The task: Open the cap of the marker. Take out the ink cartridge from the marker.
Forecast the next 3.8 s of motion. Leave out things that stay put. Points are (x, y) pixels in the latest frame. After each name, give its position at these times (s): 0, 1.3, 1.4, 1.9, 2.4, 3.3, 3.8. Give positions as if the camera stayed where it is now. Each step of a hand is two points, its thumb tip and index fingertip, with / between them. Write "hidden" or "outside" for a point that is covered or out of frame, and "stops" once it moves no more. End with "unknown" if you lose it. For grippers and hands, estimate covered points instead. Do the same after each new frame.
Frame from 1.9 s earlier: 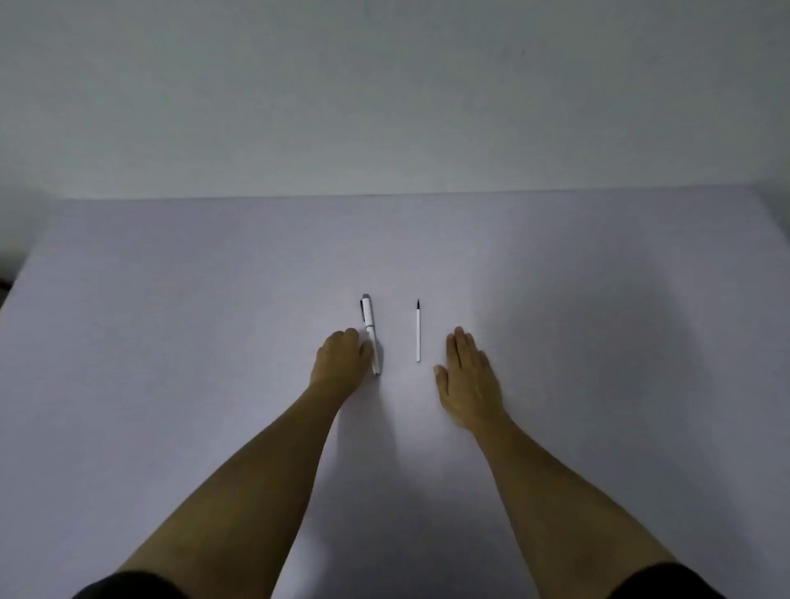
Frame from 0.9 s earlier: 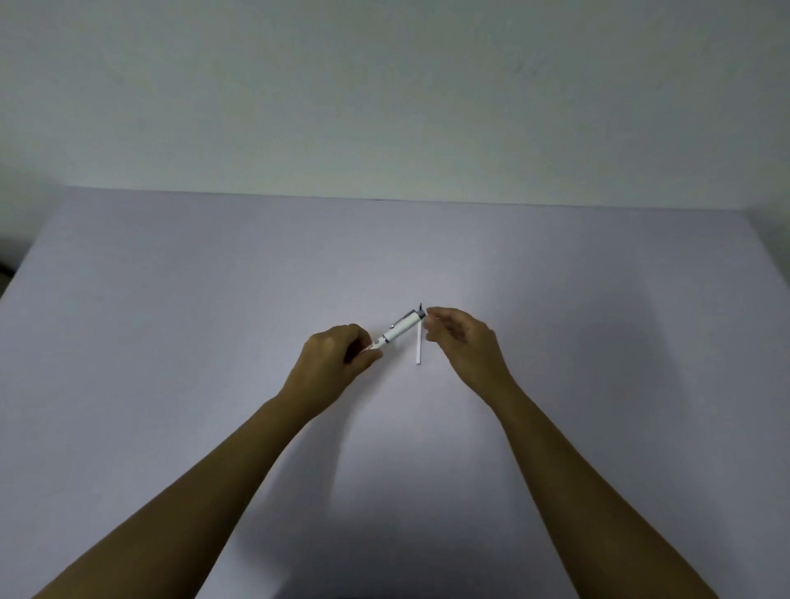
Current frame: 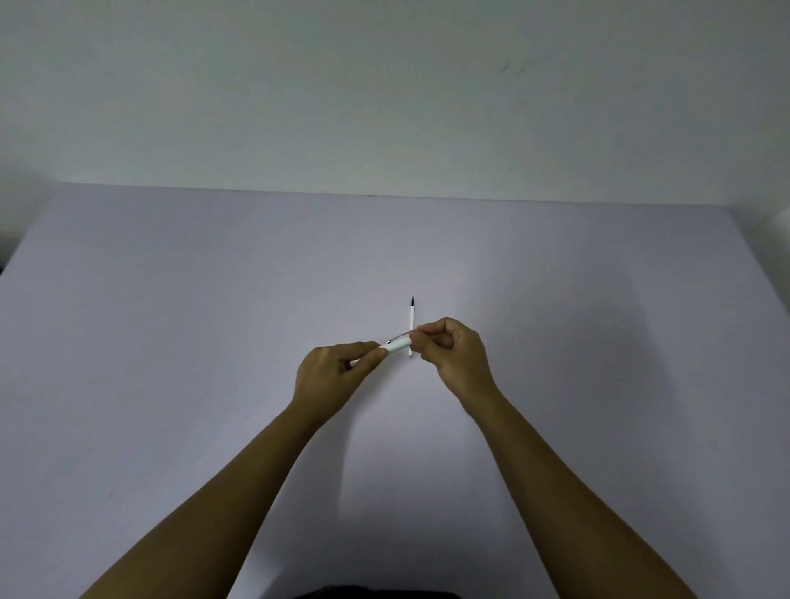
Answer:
white marker barrel: (367, 356) (355, 342) (358, 343) (362, 349) (366, 351) (368, 358) (367, 363)
white marker cap with clip: (400, 341) (438, 365) stops
gray metal marker tip: hidden (390, 327) (394, 332) (399, 340) (398, 347) (406, 355) (400, 362)
left hand: (381, 348)/(383, 346) (356, 345)/(362, 343) (359, 347)/(360, 347) (363, 354)/(361, 347) (362, 358)/(359, 349) (363, 366)/(362, 354) (361, 369)/(362, 356)
right hand: (415, 333)/(419, 335) (418, 303)/(413, 308) (403, 309)/(404, 330) (385, 356)/(384, 336) (394, 329)/(390, 344) (395, 326)/(396, 348) (396, 348)/(404, 350)

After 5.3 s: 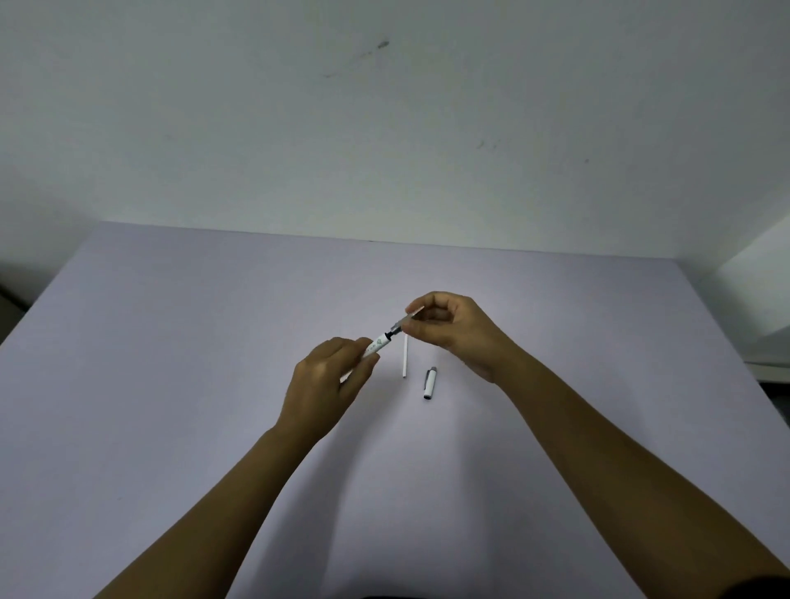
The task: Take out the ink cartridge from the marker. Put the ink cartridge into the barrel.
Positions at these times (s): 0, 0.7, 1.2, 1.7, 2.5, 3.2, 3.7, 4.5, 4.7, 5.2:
white marker barrel: (369, 352) (367, 354) (373, 346) (372, 347) (377, 339) (341, 328) (343, 327) (341, 325) (362, 327) (391, 322)
gray metal marker tip: (406, 320) (447, 345) (445, 382) stops
black and yellow ink cartridge: hidden (388, 321) (393, 315) (392, 315) (410, 290) (381, 335) (376, 341) (381, 348) stops
white ink cartridge: (405, 352) (405, 352) (405, 352) (405, 352) (405, 352) (405, 352) (405, 352) (405, 292) (420, 268) (431, 267)
left hand: (373, 355)/(371, 349) (374, 358)/(367, 361) (377, 349)/(371, 355) (377, 349)/(369, 357) (381, 346)/(375, 351) (345, 331)/(335, 346) (347, 331)/(338, 342) (347, 328)/(342, 336) (365, 333)/(363, 335) (395, 327)/(392, 323)
right hand: (403, 327)/(404, 314) (446, 350)/(445, 347) (440, 382)/(450, 381) (452, 360)/(456, 366) (424, 269)/(417, 267) (375, 321)/(385, 322) (380, 320)/(392, 324) (412, 288)/(417, 284) (431, 264)/(434, 256) (442, 257)/(445, 244)

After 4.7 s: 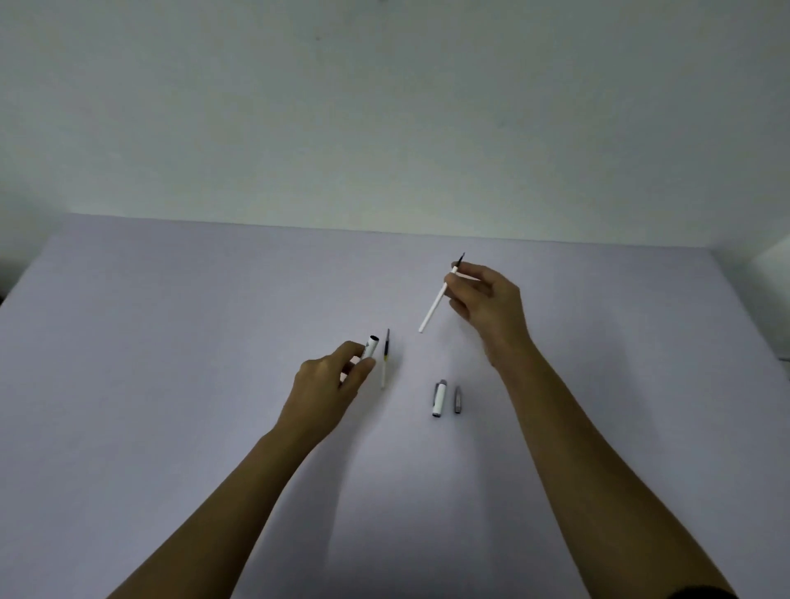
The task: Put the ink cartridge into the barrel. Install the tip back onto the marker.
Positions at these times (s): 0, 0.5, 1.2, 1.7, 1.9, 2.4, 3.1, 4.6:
white marker barrel: (368, 351) (404, 357) (408, 350) (393, 348) (391, 348) (381, 357) (391, 385) (375, 389)
gray metal marker tip: (458, 399) (458, 399) (458, 399) (458, 399) (458, 399) (471, 368) (475, 348) (420, 382)
white ink cartridge: (441, 294) (457, 306) (450, 331) (424, 321) (419, 318) (410, 330) (429, 368) hidden
left hand: (372, 360)/(370, 359) (409, 365)/(405, 356) (393, 363)/(389, 371) (380, 363)/(370, 381) (380, 367)/(369, 381) (371, 375)/(367, 381) (370, 401)/(369, 402) (359, 397)/(363, 377)
right hand: (451, 277)/(454, 265) (468, 280)/(472, 262) (467, 296)/(458, 297) (483, 355)/(477, 349) (474, 385)/(476, 378) (476, 365)/(475, 360) (485, 347)/(491, 337) (431, 372)/(426, 379)

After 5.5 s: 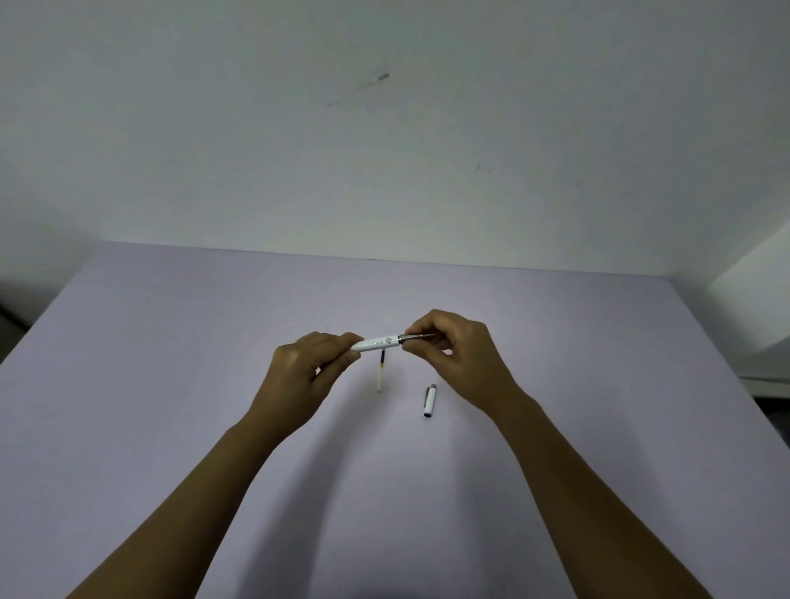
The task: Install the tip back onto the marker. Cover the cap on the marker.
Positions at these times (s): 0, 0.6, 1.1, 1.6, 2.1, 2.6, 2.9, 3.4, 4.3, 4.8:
white marker barrel: (373, 345) (374, 347) (374, 346) (378, 349) (381, 348) (378, 344) (379, 343) (373, 348) (362, 349) (354, 355)
white marker cap with clip: (430, 400) (430, 400) (430, 400) (430, 400) (430, 400) (430, 400) (430, 400) (430, 400) (422, 368) (416, 324)
gray metal marker tip: (413, 337) (412, 339) (415, 337) (411, 343) (413, 342) (411, 338) (409, 336) (408, 339) (394, 336) (386, 337)
left hand: (356, 349)/(362, 338) (355, 353)/(363, 344) (354, 352)/(362, 343) (359, 356)/(366, 346) (361, 355)/(365, 343) (357, 352)/(364, 339) (358, 350)/(364, 338) (357, 352)/(361, 344) (350, 355)/(351, 348) (340, 364)/(342, 356)
right hand: (408, 339)/(411, 338) (411, 342)/(412, 334) (412, 341)/(412, 338) (411, 331)/(416, 348) (413, 330)/(420, 347) (416, 325)/(417, 343) (415, 326)/(414, 333) (418, 320)/(416, 333) (423, 359)/(428, 357) (433, 314)/(434, 314)

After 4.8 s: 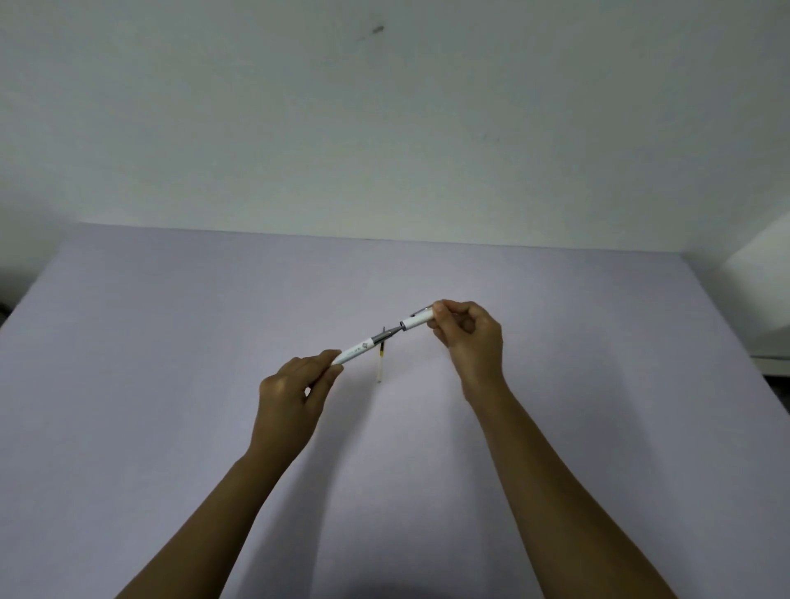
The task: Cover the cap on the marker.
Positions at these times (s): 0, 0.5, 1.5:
white marker barrel: (352, 353) (351, 358) (376, 370)
white marker cap with clip: (420, 317) (427, 318) (389, 331)
left hand: (337, 365)/(339, 353) (335, 372)/(337, 357) (374, 387)/(361, 404)
right hand: (438, 305)/(439, 306) (446, 306)/(446, 306) (406, 315)/(403, 312)

